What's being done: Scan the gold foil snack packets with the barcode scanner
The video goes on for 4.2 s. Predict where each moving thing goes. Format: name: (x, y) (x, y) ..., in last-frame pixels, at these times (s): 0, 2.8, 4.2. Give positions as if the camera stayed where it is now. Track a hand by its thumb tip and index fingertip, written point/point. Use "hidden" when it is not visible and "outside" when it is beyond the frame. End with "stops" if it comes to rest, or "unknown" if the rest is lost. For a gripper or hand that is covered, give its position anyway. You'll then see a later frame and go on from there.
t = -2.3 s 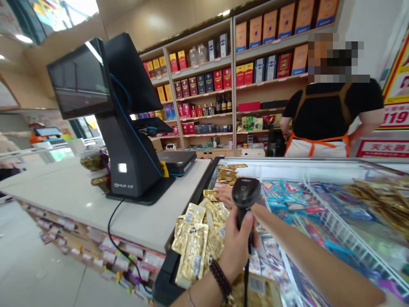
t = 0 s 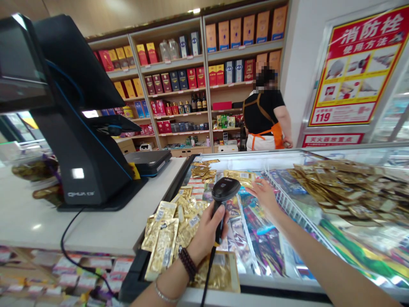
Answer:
black handheld barcode scanner: (224, 196) (212, 191) (227, 197)
bunch of gold foil packets: (203, 174) (237, 190) (250, 193)
left hand: (227, 204)/(225, 216) (217, 195)/(217, 209) (229, 205)/(226, 215)
right hand: (248, 180)/(253, 183) (245, 197)/(245, 184) (258, 167)/(261, 168)

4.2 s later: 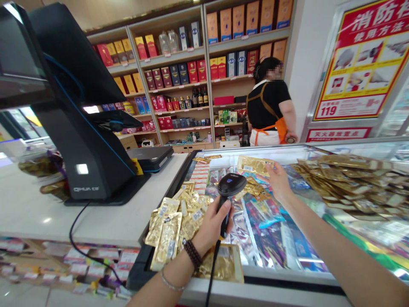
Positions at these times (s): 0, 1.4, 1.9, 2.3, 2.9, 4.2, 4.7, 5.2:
black handheld barcode scanner: (230, 191) (221, 186) (222, 187) (224, 189) (228, 192) (227, 190) (223, 188) (222, 188)
gold foil snack packet: hidden hidden (237, 187) (253, 177) (255, 168) (302, 164) hidden hidden
left hand: (233, 199)/(229, 209) (226, 193)/(225, 204) (226, 195)/(224, 204) (229, 196)/(225, 205) (232, 199)/(227, 209) (235, 198)/(228, 210) (229, 196)/(224, 207) (227, 195)/(224, 206)

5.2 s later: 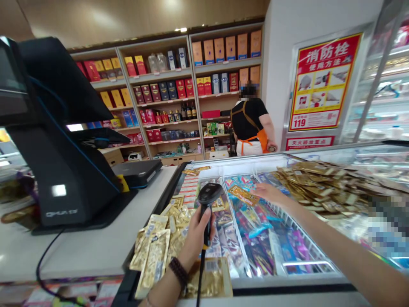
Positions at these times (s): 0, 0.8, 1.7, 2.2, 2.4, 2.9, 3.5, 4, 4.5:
black handheld barcode scanner: (208, 200) (214, 203) (214, 203) (210, 201) (209, 200) (208, 199) (194, 198) (201, 199) (208, 202)
gold foil snack packet: (243, 195) (238, 185) (237, 184) (247, 184) (275, 170) (314, 165) hidden hidden hidden
gold foil snack packet: (219, 204) (219, 204) (219, 204) (219, 204) (219, 204) (219, 204) (215, 200) (227, 198) hidden
left hand: (212, 207)/(212, 218) (217, 210)/(214, 220) (217, 211)/(213, 221) (215, 207)/(213, 219) (216, 206)/(212, 217) (216, 207)/(210, 218) (200, 201)/(201, 209) (206, 205)/(205, 214) (212, 209)/(210, 219)
right hand: (249, 189)/(255, 191) (242, 187)/(244, 183) (242, 185)/(244, 179) (252, 182)/(254, 181) (277, 168)/(279, 170) (314, 156)/(323, 166) (215, 203)/(217, 194) (234, 205)/(232, 193) unknown

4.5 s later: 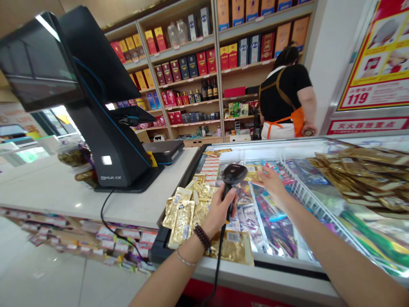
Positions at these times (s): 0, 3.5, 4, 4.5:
black handheld barcode scanner: (233, 180) hidden (218, 174) (229, 177)
gold foil snack packet: (212, 153) (212, 156) (244, 175) (256, 161)

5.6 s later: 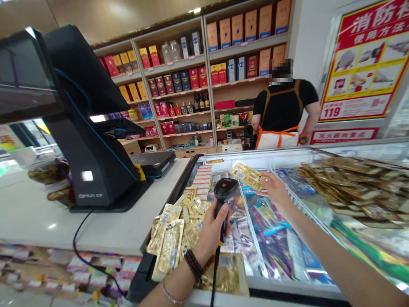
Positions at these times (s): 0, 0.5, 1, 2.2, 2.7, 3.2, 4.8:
black handheld barcode scanner: (224, 195) (224, 194) (222, 194) (215, 193) (217, 192) (227, 196) (228, 195)
gold foil snack packet: (247, 175) (339, 158) (344, 161) hidden hidden hidden hidden
gold foil snack packet: (215, 161) (215, 161) (215, 161) (218, 169) (240, 178) (242, 182) (357, 164)
left hand: (230, 201)/(227, 213) (234, 205)/(226, 210) (231, 202)/(226, 211) (216, 199)/(220, 200) (221, 198)/(222, 209) (233, 204)/(229, 215) (235, 206)/(226, 211)
right hand: (256, 179)/(258, 176) (340, 154)/(347, 156) (358, 155)/(353, 160) (222, 170)/(222, 171) (243, 179)/(241, 175) (248, 180)/(249, 177) (380, 149)/(374, 154)

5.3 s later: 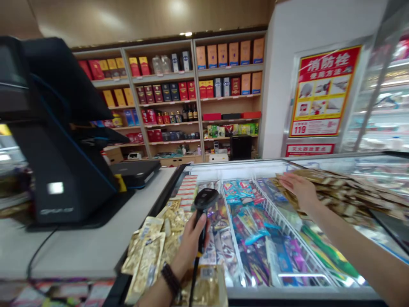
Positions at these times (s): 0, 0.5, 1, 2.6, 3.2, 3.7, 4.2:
black handheld barcode scanner: (204, 206) (179, 202) (185, 202) (213, 210) (213, 209) (207, 206) (197, 201)
bunch of gold foil packets: (173, 217) (173, 214) (173, 211) (194, 207) stops
gold foil snack packet: hidden hidden hidden (241, 187) (240, 189) (307, 175) (302, 174)
left hand: (210, 213)/(208, 224) (179, 209)/(187, 216) (185, 210)/(192, 214) (213, 218)/(213, 225) (213, 218)/(211, 225) (210, 216)/(206, 226) (200, 209)/(201, 217)

